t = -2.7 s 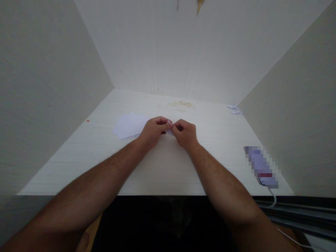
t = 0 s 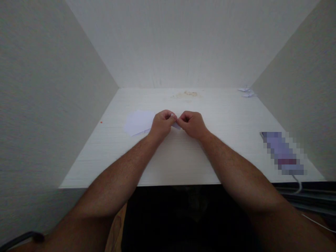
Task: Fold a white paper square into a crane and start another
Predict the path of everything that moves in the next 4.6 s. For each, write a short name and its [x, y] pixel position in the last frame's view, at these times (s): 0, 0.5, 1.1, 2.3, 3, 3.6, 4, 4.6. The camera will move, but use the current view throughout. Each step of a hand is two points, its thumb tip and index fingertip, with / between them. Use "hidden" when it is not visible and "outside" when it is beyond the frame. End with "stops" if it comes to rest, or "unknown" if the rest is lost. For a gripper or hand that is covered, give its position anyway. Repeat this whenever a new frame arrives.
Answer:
folded white paper square: [176, 124] [175, 123] [175, 121] [174, 119] [176, 121] [181, 132] [187, 135] [192, 122]
left hand: [177, 117]/[175, 119] [175, 116]/[172, 117] [179, 120]/[176, 119] [178, 118]/[175, 117] [178, 118]/[176, 116] [182, 127]/[181, 126] unknown
right hand: [176, 119]/[181, 125] [178, 121]/[179, 124] [179, 120]/[182, 121] [177, 117]/[181, 119] [179, 118]/[181, 119] [184, 129]/[186, 129] [191, 132]/[194, 132] [194, 117]/[196, 119]

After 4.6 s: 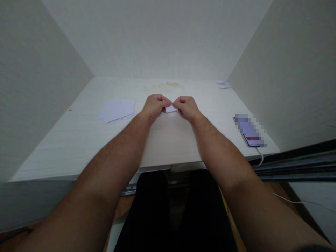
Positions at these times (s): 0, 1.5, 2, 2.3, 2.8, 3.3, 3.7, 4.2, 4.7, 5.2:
folded white paper square: [171, 109] [170, 106] [171, 108] [173, 109] [173, 112] [175, 123] [176, 124] [173, 120] [176, 124] [175, 123]
left hand: [171, 104]/[169, 103] [171, 102]/[169, 100] [171, 103]/[170, 102] [172, 105]/[171, 105] [173, 108]/[172, 107] [175, 119]/[174, 117] [175, 120]/[174, 120] [173, 116]/[172, 115] [175, 121]/[174, 120] [175, 120]/[174, 118]
right hand: [173, 104]/[175, 106] [172, 102]/[174, 104] [173, 104]/[175, 105] [174, 105]/[176, 108] [175, 108]/[177, 111] [177, 118]/[179, 121] [177, 119]/[179, 121] [175, 115]/[178, 117] [176, 120]/[178, 122] [175, 118]/[177, 119]

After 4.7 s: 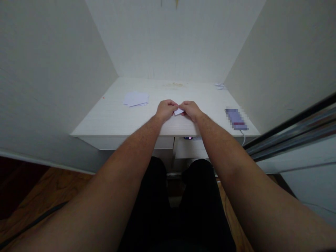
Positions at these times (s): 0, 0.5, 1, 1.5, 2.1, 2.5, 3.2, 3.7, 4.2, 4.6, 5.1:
folded white paper square: [178, 111] [178, 110] [179, 113] [178, 114] [179, 116] [179, 115] [177, 106] [177, 103] [176, 101] [176, 104] [173, 99]
left hand: [178, 108]/[177, 107] [178, 107]/[177, 106] [177, 111]/[178, 110] [177, 111]/[176, 113] [177, 113]/[176, 115] [176, 112]/[176, 114] [176, 102]/[175, 103] [176, 100]/[175, 99] [173, 98]/[172, 95] [174, 101]/[174, 99] [172, 101]/[172, 95]
right hand: [179, 107]/[180, 108] [178, 107]/[179, 107] [179, 110]/[180, 110] [178, 110]/[180, 111] [178, 112]/[180, 113] [179, 111]/[180, 112] [177, 101]/[179, 102] [177, 99]/[180, 100] [178, 98]/[180, 100] [177, 100]/[179, 102] [176, 104]/[177, 96]

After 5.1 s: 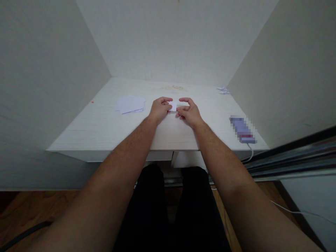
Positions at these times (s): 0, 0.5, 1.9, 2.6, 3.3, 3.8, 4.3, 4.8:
folded white paper square: [173, 106] [172, 111] stops
left hand: [172, 108]/[173, 102] [174, 109]/[174, 104] [176, 114]/[176, 107] [176, 113]/[175, 108] [177, 113]/[175, 109] [175, 109]/[172, 106] [176, 110]/[173, 107] [176, 111]/[173, 108]
right hand: [176, 112]/[178, 103] [175, 112]/[175, 110] [175, 111]/[179, 110] [175, 110]/[179, 109] [175, 110]/[179, 110] [174, 112]/[176, 113] stops

